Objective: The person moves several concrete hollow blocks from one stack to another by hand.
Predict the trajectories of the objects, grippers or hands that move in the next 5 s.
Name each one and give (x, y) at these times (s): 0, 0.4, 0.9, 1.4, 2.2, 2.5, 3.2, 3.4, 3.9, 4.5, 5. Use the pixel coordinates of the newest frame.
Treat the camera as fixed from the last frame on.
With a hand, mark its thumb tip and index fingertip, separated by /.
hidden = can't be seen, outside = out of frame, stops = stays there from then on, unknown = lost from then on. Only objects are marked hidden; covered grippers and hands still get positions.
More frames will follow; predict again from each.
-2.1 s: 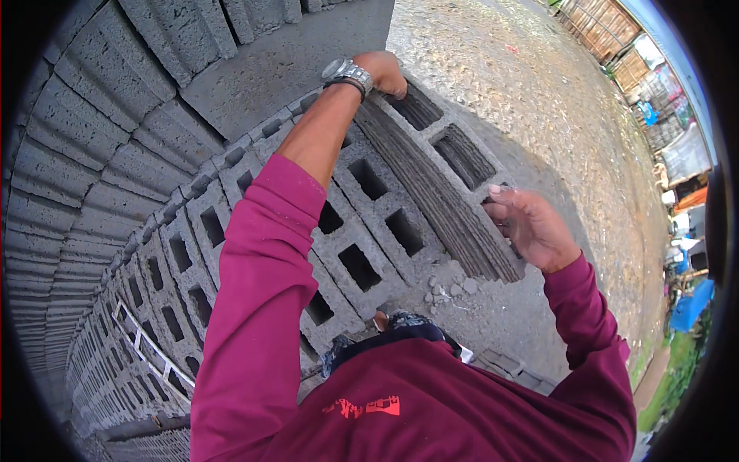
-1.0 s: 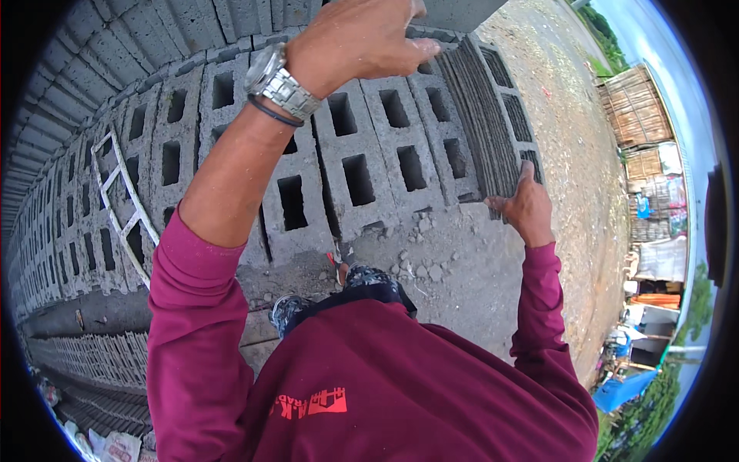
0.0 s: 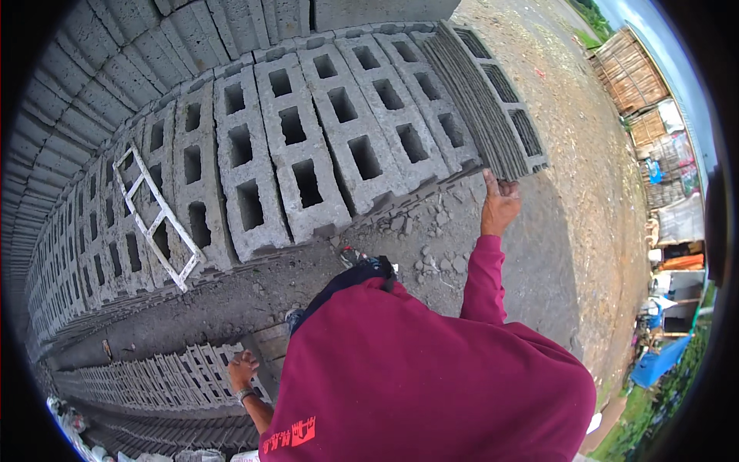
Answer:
bundle of grey ladder-shaped mold frames: hidden hidden (214, 372) (214, 372) (214, 372) (214, 372) (222, 369) (223, 368) (214, 371) (185, 376) (191, 376)
left hand: (246, 351)/(249, 352) (263, 358)/(265, 360) (259, 370)/(266, 370) (292, 410)/(299, 408) (290, 431)/(295, 427) (275, 426)/(280, 422) (238, 393)/(243, 398) (240, 393)/(244, 398) (226, 394)/(228, 399) (196, 401)/(200, 406) (198, 403)/(201, 406)
right hand: (489, 173)/(497, 176) (504, 174)/(504, 177) (455, 205)/(458, 206) (249, 305)/(253, 300) (173, 334)/(180, 330) (173, 358)/(179, 353) (212, 342)/(214, 336) (214, 341)/(216, 334) (203, 339)/(202, 332) (172, 353)/(171, 345) (174, 355)/(173, 345)

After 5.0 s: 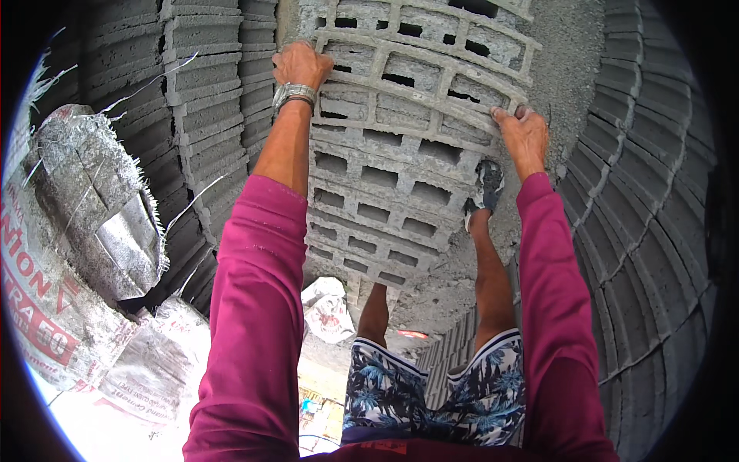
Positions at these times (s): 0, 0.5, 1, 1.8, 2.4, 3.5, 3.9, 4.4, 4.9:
bundle of grey ladder-shaped mold frames: (410, 98) (410, 97) (411, 100) (406, 108) (459, 227) (99, 17) hidden hidden hidden
left hand: (320, 58)/(309, 53) (321, 58)/(305, 53) (321, 97)/(305, 101) (321, 110)/(303, 110) (356, 291)/(361, 254) (88, 67)/(110, 61) (81, 50)/(99, 43) (91, 17)/(115, 3) (78, 48)/(100, 32)
right hand: (497, 112)/(517, 118) (499, 107)/(517, 108) (509, 116)/(525, 116) (490, 127)/(507, 120) (535, 191)/(537, 174) (338, 31)/(357, 37) (324, 1)/(352, 8) outside outside

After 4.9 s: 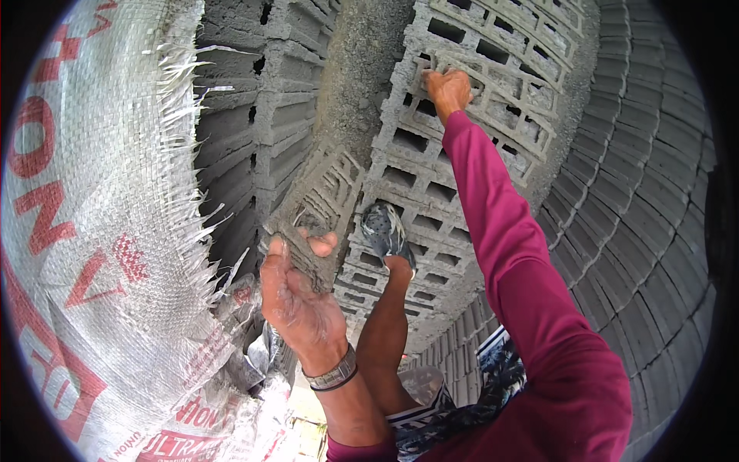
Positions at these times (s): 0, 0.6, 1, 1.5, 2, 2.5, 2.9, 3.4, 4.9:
bundle of grey ladder-shaped mold frames: (318, 210) (334, 222) (330, 217) (342, 224) (332, 221) (367, 217) (350, 271) (337, 403) (434, 269)
bundle of grey ladder-shaped mold frames: (494, 102) (502, 106) (491, 118) (488, 118) (493, 117) (566, 152) (591, 186) (684, 171) (459, 182)
left hand: (272, 247)/(295, 230) (283, 255)/(309, 238) (278, 253)/(303, 233) (289, 252)/(313, 234) (292, 246)/(314, 228) (337, 234)/(331, 233) (314, 330)/(313, 326) (298, 420)/(297, 423) (409, 280)/(408, 279)
right hand: (430, 70)/(441, 77) (423, 90)/(435, 92) (411, 104)/(431, 109) (413, 100)/(429, 107) (419, 105)/(433, 110) (585, 198)/(580, 201) (647, 232)/(643, 225) unknown

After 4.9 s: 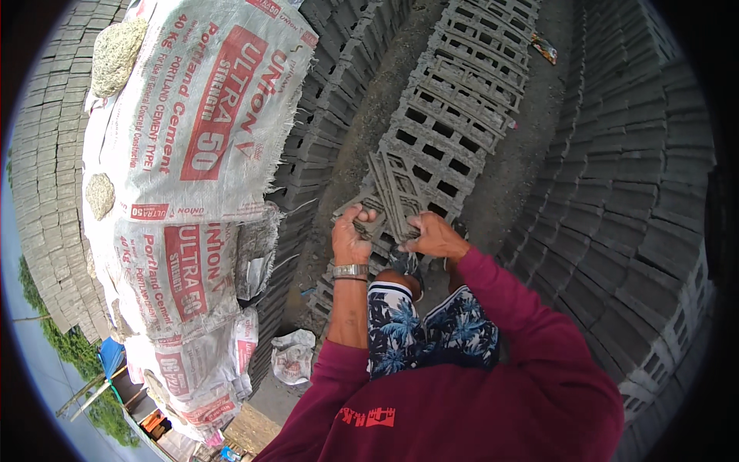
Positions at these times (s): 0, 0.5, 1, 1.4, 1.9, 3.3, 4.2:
bundle of grey ladder-shaped mold frames: (361, 211) (277, 332) (374, 199) (372, 233) (501, 217) (631, 114) hidden
bundle of grey ladder-shaped mold frames: (396, 194) (583, 109) (414, 189) (474, 194) (530, 206) hidden hidden
left hand: (349, 213)/(349, 213) (257, 333)/(258, 334) (363, 203)/(364, 204) (376, 222)/(376, 222) (506, 229)/(501, 227) unknown
right hand: (413, 232)/(421, 207) (576, 95)/(582, 102) (417, 240)/(430, 228) (458, 211)/(470, 219) (508, 237)/(514, 232) (575, 99)/(559, 93) unknown

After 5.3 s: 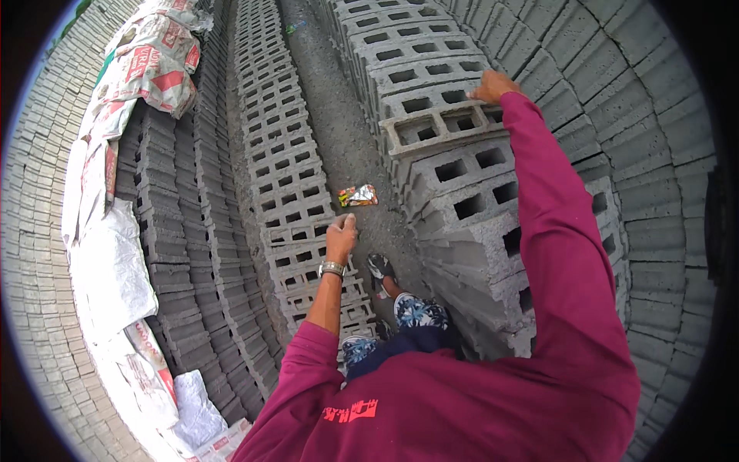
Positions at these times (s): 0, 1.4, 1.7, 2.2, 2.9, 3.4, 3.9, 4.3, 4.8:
small bunch of grey ladder-shaped mold frames: hidden (351, 351) (351, 351) (344, 376) (317, 359) (329, 358) (331, 360) (328, 349) (326, 347)
left hand: (349, 220)/(347, 221) (378, 341)/(384, 343) (379, 344)/(390, 342) (365, 392)/(366, 389) (324, 374)/(320, 374) (315, 378)/(319, 377) (331, 373)/(334, 375) (326, 368)/(330, 368) (316, 366)/(320, 363)
right hand: (466, 92)/(483, 86) (389, 322)/(393, 323) (379, 322)/(383, 322) (374, 336)/(378, 339) (332, 374)/(340, 385) (376, 306)/(383, 302) (355, 331)/(362, 328) (336, 361)/(340, 364) (341, 332)/(347, 340)

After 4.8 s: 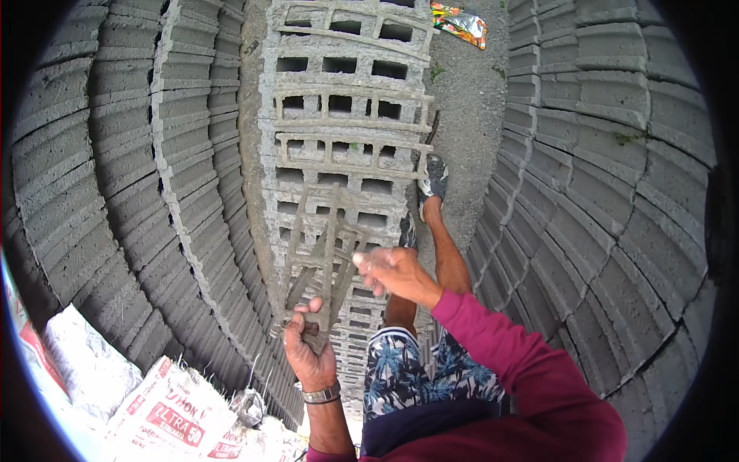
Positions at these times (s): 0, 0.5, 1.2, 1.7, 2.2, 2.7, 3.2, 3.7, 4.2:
small bunch of grey ladder-shaped mold frames: (321, 263) (318, 257) (317, 252) (316, 252) (314, 251) (319, 254) (280, 368) (276, 345) (248, 371)
pair of grey ladder-shaped mold frames: (353, 127) (353, 127) (353, 127) (353, 127) (357, 135) (337, 190) (694, 203) (334, 286) hidden
single grey ladder-shaped mold frame: (352, 29) (364, 23) (373, 26) (360, 23) stops
left hand: (295, 316)/(304, 309) (276, 311)/(291, 319) (278, 300)/(295, 305) (277, 302)/(293, 306) (275, 300)/(292, 304) (281, 295)/(291, 295) (250, 400)/(256, 403) (242, 369)/(248, 365) (222, 388)/(225, 388)
right hand: (367, 252)/(369, 265) (433, 48)/(445, 56) (431, 59)/(442, 62) (440, 126)/(429, 120) (432, 164)/(427, 160) (387, 240)/(383, 222) (694, 141)/(667, 144) (321, 378)/(354, 350) unknown

